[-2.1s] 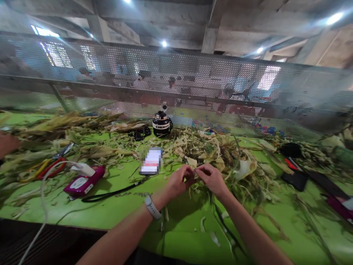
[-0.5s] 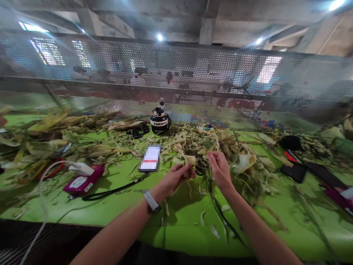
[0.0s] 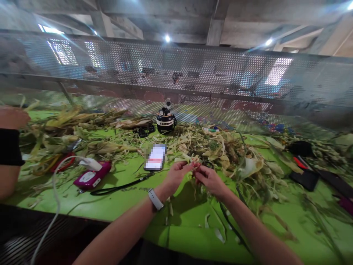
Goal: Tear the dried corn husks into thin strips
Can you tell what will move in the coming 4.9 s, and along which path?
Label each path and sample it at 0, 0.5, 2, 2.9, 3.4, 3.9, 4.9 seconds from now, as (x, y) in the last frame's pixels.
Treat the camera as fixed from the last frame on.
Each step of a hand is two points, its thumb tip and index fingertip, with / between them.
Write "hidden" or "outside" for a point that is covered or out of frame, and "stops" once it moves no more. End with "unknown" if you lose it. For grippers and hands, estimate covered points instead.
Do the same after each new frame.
left hand: (197, 165)/(198, 165) (196, 166)/(194, 164) (202, 177)/(202, 181) (200, 174)/(203, 187) (203, 174)/(199, 183) (194, 165)/(197, 168) (195, 165)/(196, 163)
right hand: (193, 173)/(195, 178) (200, 168)/(203, 176) (202, 164)/(199, 166) (202, 162)/(199, 168) (202, 164)/(201, 168) (205, 162)/(206, 171) (192, 171)/(192, 174)

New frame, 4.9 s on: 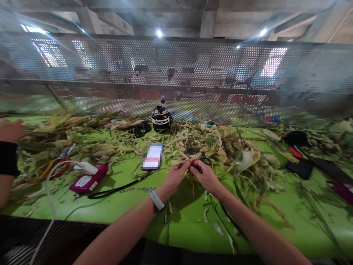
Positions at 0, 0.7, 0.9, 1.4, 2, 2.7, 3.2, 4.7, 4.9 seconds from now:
left hand: (192, 161)/(193, 160) (191, 161)/(191, 159) (192, 162)/(192, 159) (191, 160)/(190, 157) (186, 161)/(185, 160) (194, 165)/(193, 163) (189, 158)/(188, 157) (188, 159)/(186, 156) (188, 160)/(186, 159)
right hand: (190, 168)/(190, 170) (187, 172)/(189, 177) (188, 172)/(189, 176) (186, 174)/(191, 182) (191, 164)/(193, 169) (199, 160)/(200, 166) (197, 160)/(198, 165) (193, 162)/(195, 158) (193, 164)/(192, 165)

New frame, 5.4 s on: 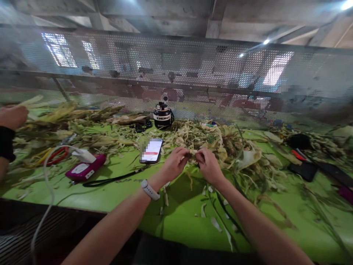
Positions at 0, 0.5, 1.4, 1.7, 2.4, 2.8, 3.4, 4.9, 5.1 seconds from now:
left hand: (190, 158)/(193, 156) (192, 156)/(192, 153) (192, 154)/(192, 153) (194, 157)/(192, 156) (190, 156)/(186, 151) (186, 153)/(182, 150) (193, 160)/(192, 156) (193, 159)/(188, 154) (194, 159)/(188, 155)
right hand: (196, 155)/(196, 157) (194, 155)/(194, 157) (194, 155)/(194, 158) (195, 155)/(194, 157) (195, 154)/(196, 155) (191, 161)/(190, 162) (196, 155)/(194, 156) (194, 158)/(196, 154) (193, 159)/(197, 152)

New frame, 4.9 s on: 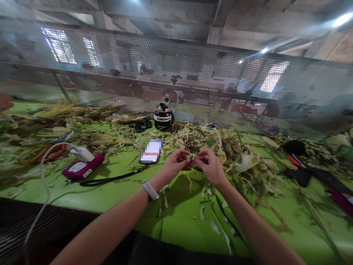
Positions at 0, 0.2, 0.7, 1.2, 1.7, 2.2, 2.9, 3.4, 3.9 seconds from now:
left hand: (194, 161)/(189, 156) (194, 161)/(188, 157) (193, 166)/(192, 164) (193, 165)/(193, 164) (195, 167)/(197, 166) (196, 174)/(198, 173) (202, 175)/(196, 180) (190, 152)/(191, 155) (193, 156)/(192, 157)
right hand: (194, 160)/(196, 156) (193, 161)/(197, 154) (194, 164)/(196, 151) (194, 160)/(196, 160) (196, 159)/(198, 161) (195, 159)/(196, 161) (197, 153)/(200, 161) (194, 160)/(189, 168) (188, 162)/(190, 169)

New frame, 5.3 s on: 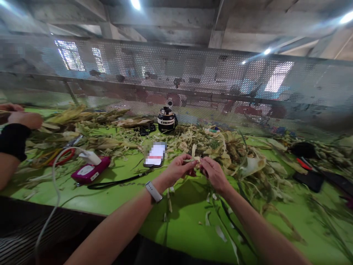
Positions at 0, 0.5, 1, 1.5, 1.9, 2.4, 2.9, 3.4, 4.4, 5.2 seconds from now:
left hand: (199, 163)/(194, 164) (202, 170)/(198, 168) (201, 170)/(196, 169) (200, 167)/(201, 168) (205, 179)/(207, 178) (203, 178)/(203, 183) (200, 168)/(199, 168) (202, 171)/(198, 173) (196, 159)/(195, 159) (197, 159)/(194, 160)
right hand: (199, 159)/(202, 169) (205, 156)/(201, 163) (203, 158)/(206, 166) (207, 162)/(208, 167) (198, 168)/(204, 176) (199, 164)/(205, 173) (203, 157)/(206, 171) (202, 157)/(208, 168) (189, 171)/(195, 178) (196, 162)/(198, 171)

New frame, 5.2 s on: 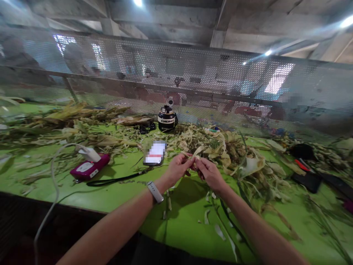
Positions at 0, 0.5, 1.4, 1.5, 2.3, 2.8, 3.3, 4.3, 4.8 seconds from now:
left hand: (198, 158)/(194, 159) (196, 157)/(192, 158) (203, 168)/(198, 171) (202, 168)/(199, 172) (193, 156)/(193, 158) (193, 160)/(193, 150) (192, 158)/(195, 157) (190, 163)/(191, 166) (189, 164)/(187, 165)
right hand: (196, 161)/(198, 170) (194, 166)/(199, 174) (203, 156)/(205, 167) (204, 155)/(205, 167) (200, 160)/(201, 169) (197, 160)/(198, 164) (202, 158)/(202, 160) (201, 158)/(201, 162) (198, 161)/(197, 165)

